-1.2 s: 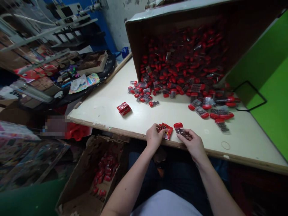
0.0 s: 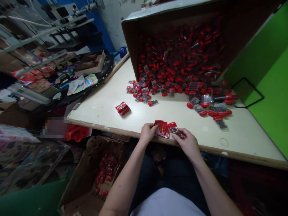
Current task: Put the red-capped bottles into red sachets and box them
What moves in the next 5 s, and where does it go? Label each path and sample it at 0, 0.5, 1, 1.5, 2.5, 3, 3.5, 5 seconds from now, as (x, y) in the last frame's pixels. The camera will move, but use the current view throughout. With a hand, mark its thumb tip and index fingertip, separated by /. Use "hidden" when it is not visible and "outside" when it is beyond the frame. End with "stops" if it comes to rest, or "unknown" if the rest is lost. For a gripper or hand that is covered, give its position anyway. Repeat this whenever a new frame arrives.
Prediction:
red-capped bottle: (176, 130) (174, 132) (170, 134) (165, 137) (165, 138) (164, 137) (165, 140) (158, 137)
red sachet: (160, 127) (151, 123) (152, 121) (153, 123) (157, 126) (158, 127) (156, 127) (153, 129)
left hand: (158, 126)/(158, 130) (152, 122)/(153, 126) (152, 121)/(151, 125) (154, 121)/(156, 124) (160, 128)/(162, 132) (163, 134)/(165, 135) (162, 133)/(162, 134) (159, 135)/(162, 139)
right hand: (173, 134)/(175, 131) (171, 135)/(174, 133) (168, 139)/(170, 135) (163, 141)/(165, 137) (162, 142)/(164, 139) (162, 143)/(163, 143) (160, 142)/(161, 139) (161, 141)/(159, 140)

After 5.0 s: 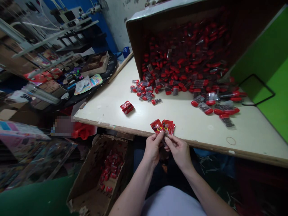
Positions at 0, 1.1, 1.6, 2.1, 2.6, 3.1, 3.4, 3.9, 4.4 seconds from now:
red-capped bottle: (163, 134) (166, 136) (151, 134) hidden hidden hidden hidden hidden hidden
red sachet: (158, 127) (162, 130) (149, 130) hidden hidden hidden hidden hidden hidden
red-capped bottle: (206, 108) (206, 108) (206, 108) (206, 107) (191, 121) (192, 119) (173, 134) (176, 132) (178, 131)
red sachet: hidden hidden (167, 127) (167, 127) (167, 126) (160, 125) (158, 120) (161, 123) (161, 123)
left hand: (164, 132)/(166, 136) (165, 134)/(169, 135) (151, 134)/(154, 134) (113, 148)/(110, 147) (166, 125)/(163, 128) (160, 123)/(162, 127) (160, 119)/(161, 123) (164, 121)/(164, 126) (162, 121)/(164, 126)
right hand: (166, 138)/(164, 137) (167, 141)/(170, 127) (175, 135)/(176, 124) (203, 107)/(207, 103) (196, 122)/(188, 121) (189, 121)/(190, 119) (172, 138)/(170, 131) (174, 134)/(174, 128) (175, 133)/(173, 129)

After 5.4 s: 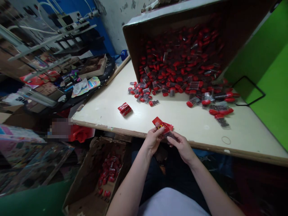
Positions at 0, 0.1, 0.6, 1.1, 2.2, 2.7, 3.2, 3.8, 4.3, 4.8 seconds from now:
red-capped bottle: (169, 134) (169, 134) (169, 135) (167, 135) (161, 137) (161, 137) (163, 138) (163, 139) (160, 140) (158, 139)
red sachet: (158, 125) (158, 124) (160, 125) (160, 125) (157, 129) (157, 129) (156, 129) (157, 129) (157, 130) (154, 131)
left hand: (165, 128)/(167, 128) (166, 129)/(168, 128) (167, 130)/(168, 131) (167, 130)/(166, 131) (155, 126)/(155, 128) (149, 124)/(149, 121) (163, 134)/(163, 136) (159, 134)/(161, 137) (160, 137)/(162, 142) (160, 135)/(161, 138)
right hand: (168, 137)/(165, 132) (168, 137)/(165, 132) (167, 138)/(163, 134) (165, 138)/(163, 136) (164, 141)/(162, 142) (164, 141)/(160, 140) (162, 143)/(163, 138) (162, 143)/(162, 140) (162, 142)/(160, 143) (160, 142)/(162, 139)

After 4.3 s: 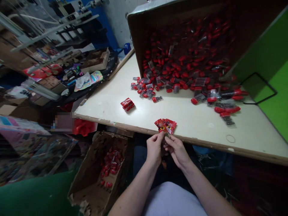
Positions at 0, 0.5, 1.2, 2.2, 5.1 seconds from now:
red sachet: (160, 126) (157, 127) (157, 128) (153, 128) hidden
left hand: (164, 133)/(166, 138) (163, 131)/(164, 135) (151, 126)/(152, 123) (157, 129)/(158, 132) (164, 124)/(165, 127)
right hand: (165, 138)/(163, 139) (163, 138)/(165, 135) (163, 140)/(167, 133) (163, 140)/(164, 138) unknown

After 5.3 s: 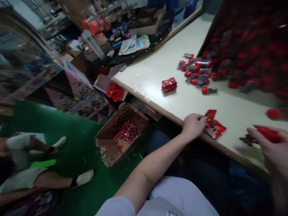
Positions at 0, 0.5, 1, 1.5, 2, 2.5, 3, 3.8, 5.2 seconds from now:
red-capped bottle: (261, 136) (249, 139) outside (274, 147) (275, 145) (271, 145) (287, 149) outside (145, 116)
red sachet: (210, 117) (214, 115) (230, 121) (223, 121) (223, 122) (227, 124) (232, 125) (232, 127) (138, 115)
left hand: (209, 118)/(210, 123) (225, 116)/(213, 120) (239, 122)/(231, 123) (231, 121)/(229, 124) (230, 122)/(229, 124) (241, 128)/(236, 129) (247, 135)/(244, 136) (249, 137)/(242, 138) (144, 116)/(140, 113)
right hand: (250, 129)/(258, 126) (248, 134)/(236, 130) (250, 144)/(249, 138) (240, 143)/(242, 139) (247, 142)/(249, 139) (239, 140)/(243, 139) (244, 142)/(242, 138) (237, 150)/(246, 142) outside/(284, 108)

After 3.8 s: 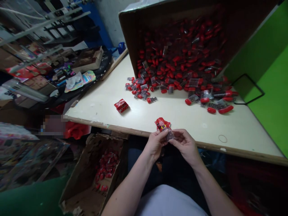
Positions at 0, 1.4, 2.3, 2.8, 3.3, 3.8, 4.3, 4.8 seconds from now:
red-capped bottle: (168, 133) (99, 148) hidden hidden hidden hidden hidden hidden
red sachet: (162, 126) (100, 147) hidden hidden hidden hidden hidden hidden
red-capped bottle: (191, 100) (191, 102) (182, 124) (173, 132) (170, 131) (168, 132) stops
red sachet: hidden (164, 128) (157, 122) (158, 120) (158, 121) (157, 121) (159, 122) (159, 125)
left hand: (168, 129)/(170, 131) (106, 144)/(102, 143) (157, 121)/(158, 126) (160, 119)/(157, 124) (160, 120)/(161, 124) (158, 120)/(159, 125) (161, 123)/(162, 127) (168, 129)/(167, 131)
right hand: (170, 140)/(173, 132) (193, 101)/(189, 99) (181, 128)/(180, 125) (172, 138)/(170, 137) (170, 136)/(167, 134) (169, 137)/(166, 136) (167, 137)/(163, 135) (167, 137)/(163, 135)

